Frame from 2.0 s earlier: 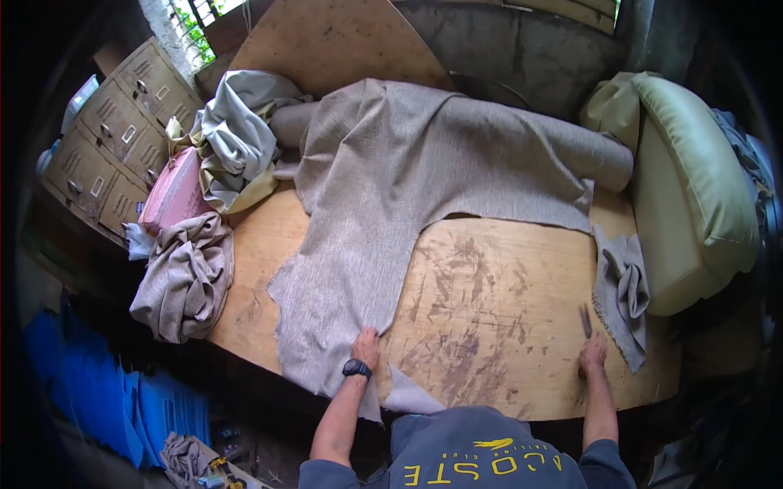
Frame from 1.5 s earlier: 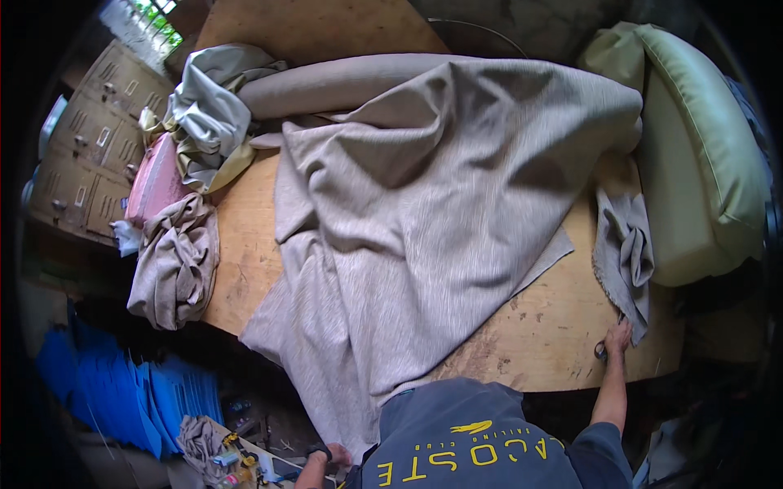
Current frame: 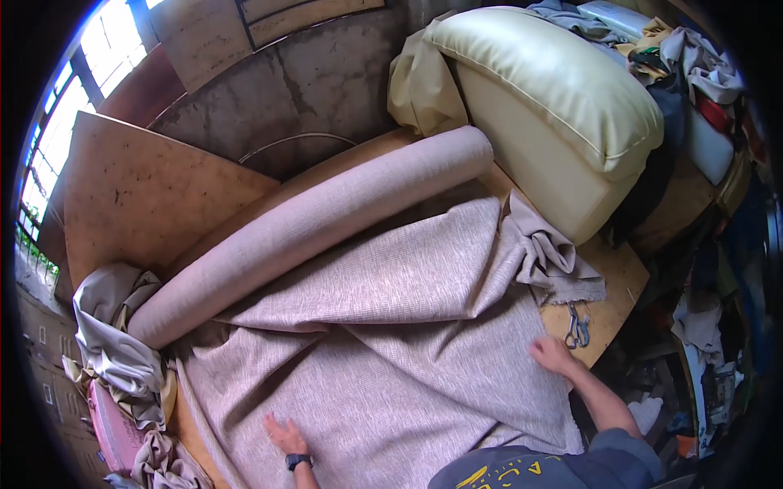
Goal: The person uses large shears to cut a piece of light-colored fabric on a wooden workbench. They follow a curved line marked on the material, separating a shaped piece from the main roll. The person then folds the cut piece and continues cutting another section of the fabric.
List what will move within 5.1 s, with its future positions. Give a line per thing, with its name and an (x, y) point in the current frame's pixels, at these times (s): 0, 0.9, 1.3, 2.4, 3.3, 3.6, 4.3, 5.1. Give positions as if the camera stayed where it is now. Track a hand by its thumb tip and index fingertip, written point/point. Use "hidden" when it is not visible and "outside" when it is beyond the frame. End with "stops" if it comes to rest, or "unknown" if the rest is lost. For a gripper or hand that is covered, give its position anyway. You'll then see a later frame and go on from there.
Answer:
roll of light grey fabric with unrolled length: (361, 312) (368, 305) (400, 302) (400, 302) (364, 328) (358, 324) (372, 298) (367, 335)
frayed grey fabric panel: (551, 257) (551, 257) (551, 257) (599, 285) (615, 268) stops
left hand: (287, 425)/(269, 417) (294, 419)/(276, 417) (291, 419)/(274, 417) (355, 455)/(334, 449) outside (290, 473)/(284, 471) (193, 280)/(193, 282) (318, 487)/outside
right hand: (530, 352)/(534, 352) (341, 178)/(338, 151) (481, 260)/(487, 240) (646, 240)/(647, 236) (541, 254)/(537, 250) (529, 293)/(523, 289) (468, 172)/(472, 180) (572, 311)/(575, 293)

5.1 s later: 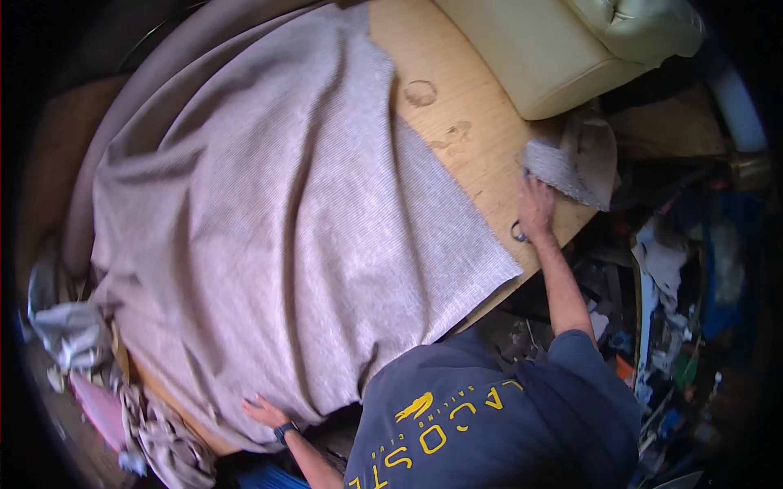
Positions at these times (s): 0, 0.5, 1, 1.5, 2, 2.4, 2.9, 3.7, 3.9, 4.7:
roll of light grey fabric with unrolled length: (275, 208) (280, 213) (277, 208) (260, 164) (291, 206) (296, 229) (274, 279) (208, 294) stops
large metal shears: (520, 225) (538, 205) stops
frayed grey fabric panel: (577, 161) (577, 161) (577, 161) (577, 161) (577, 161) (577, 161) (577, 161) (577, 161) (583, 162) (527, 230)
left hand: (254, 394)/(241, 399) (217, 400)/(216, 403) (263, 420)/(253, 424) (212, 263)/(191, 260) (171, 204)/(150, 207) (211, 311)/(194, 303) (261, 394)/(244, 397) (295, 379)/(274, 378) (304, 365)/(283, 362) (297, 343)/(305, 312)
right hand: (520, 194)/(527, 173) (504, 261)/(510, 251) (514, 285)/(520, 278) (362, 136)/(369, 106) (293, 65)/(309, 39) (406, 151)/(408, 118) (495, 245)/(506, 219) (539, 216)/(545, 211) (564, 186)/(574, 177) (375, 335)/(354, 335)

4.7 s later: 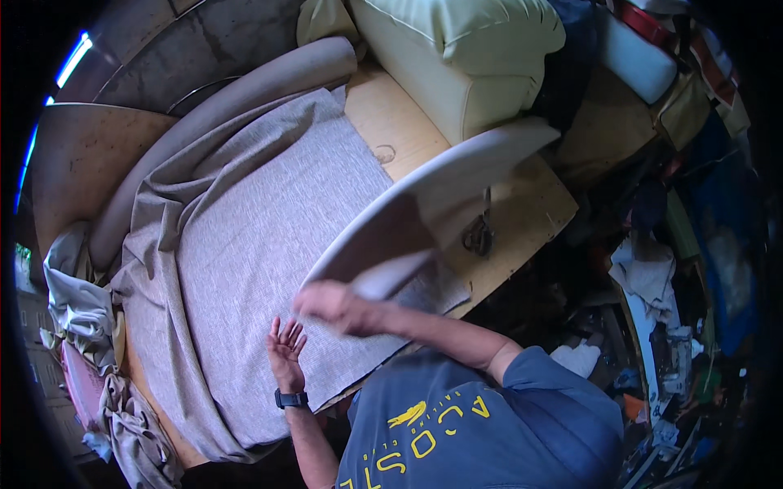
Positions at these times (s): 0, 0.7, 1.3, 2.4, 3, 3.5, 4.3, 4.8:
frayed grey fabric panel: (422, 214) (340, 282) (284, 259) (242, 264) (283, 318) (334, 258) (305, 200) (306, 256)
left hand: (266, 335)/(279, 319) (278, 358)/(277, 352) (297, 387)/(286, 378) (329, 297)/(315, 272) (269, 286)/(246, 285) (163, 350)/(161, 341) (205, 356)/(200, 342) (236, 371)/(238, 367)
right hand: (318, 314)/(302, 311) (416, 236)/(409, 226) (343, 247)/(334, 255) (337, 291)/(324, 262) (388, 379)/(384, 371) (460, 111)/(451, 107) (436, 218)/(421, 205) (426, 254)/(421, 245)

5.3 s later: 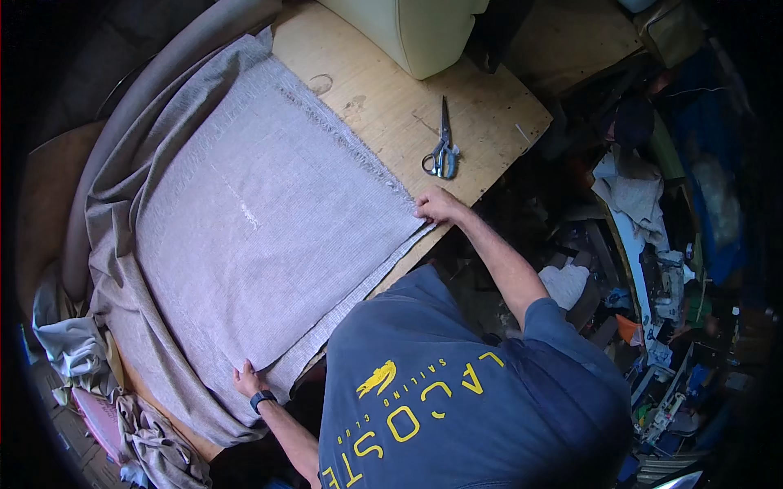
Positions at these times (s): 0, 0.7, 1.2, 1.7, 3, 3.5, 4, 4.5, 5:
left hand: (245, 357)/(234, 362) (239, 356)/(236, 359) (237, 361)/(238, 364) (240, 355)/(241, 359) (205, 313)/(206, 322) (170, 258)/(174, 268) (188, 286)/(186, 296) (231, 345)/(231, 355) (234, 349)/(233, 356)
right hand: (418, 212)/(421, 214) (326, 151)/(340, 148) (306, 111)/(312, 111) (334, 139)/(351, 139) (337, 139)/(349, 140) (303, 89)/(310, 89) (319, 94)/(328, 96) (421, 214)/(424, 210) (422, 218)/(431, 218)

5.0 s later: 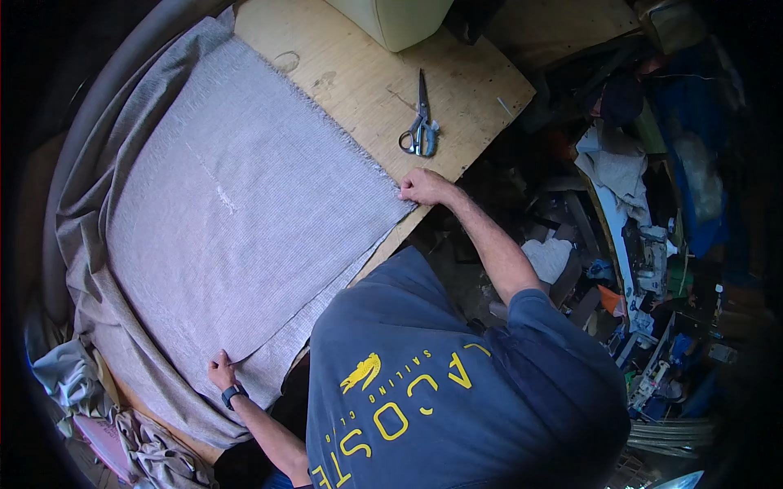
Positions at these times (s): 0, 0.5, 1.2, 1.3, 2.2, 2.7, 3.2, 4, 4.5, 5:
large metal shears: (422, 120) (422, 120) (422, 120) (422, 120) (422, 120) (422, 120) (425, 119) (436, 115) (460, 143) (455, 181)
frayed grey fabric panel: (245, 205) (245, 206) (275, 235) stops
left hand: (221, 349)/(220, 356) (221, 358)/(218, 365) (239, 230)/(217, 219) (239, 214)/(216, 202) (210, 289)/(185, 290) (253, 358)/(233, 365) (357, 270)/(350, 258) (382, 267)/(380, 261) (388, 257)/(393, 253) (400, 242)/(407, 238)
right hand: (401, 198)/(410, 197) (398, 200)/(403, 198) (298, 154)/(300, 123) (267, 138)/(267, 107) (315, 157)/(307, 125) (432, 175)/(435, 153) (430, 139)/(437, 125) (443, 140)/(446, 120) (483, 160)/(481, 161) (488, 187)/(489, 164)

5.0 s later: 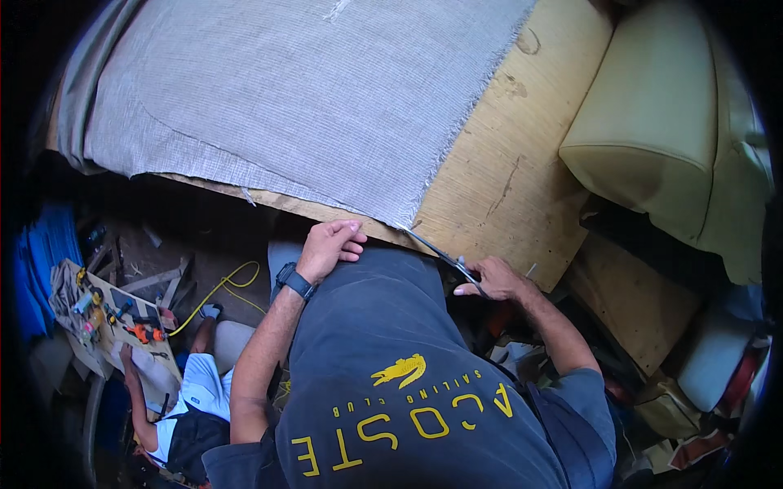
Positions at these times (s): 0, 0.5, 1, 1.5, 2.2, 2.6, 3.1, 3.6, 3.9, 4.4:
roll of light grey fabric with unrolled length: (110, 98) (110, 98) (110, 98) (110, 98) (86, 153) (78, 164) (75, 162) (74, 162) (76, 157) (74, 153)
large metal shears: (448, 259) (425, 246) (424, 241) (418, 238) (387, 226) (368, 218) (351, 213) (323, 201) (311, 194) (288, 183)
left hand: (355, 224)/(361, 227) (362, 220)/(369, 223) (364, 217)/(368, 223) (364, 218)/(370, 223) (362, 227)/(364, 233) (347, 236)/(347, 241) (329, 245)/(329, 247) (318, 250)/(318, 251) (315, 251)/(314, 251) (297, 241)/(296, 241)
right hand: (454, 293)/(473, 280) (433, 277)/(449, 262) (435, 271)/(454, 257) (428, 267)/(452, 253) (403, 260)/(427, 246) (384, 252)/(408, 242) (370, 244)/(401, 241) (345, 233)/(376, 228) (332, 226)/(363, 222) (311, 216)/(344, 214)

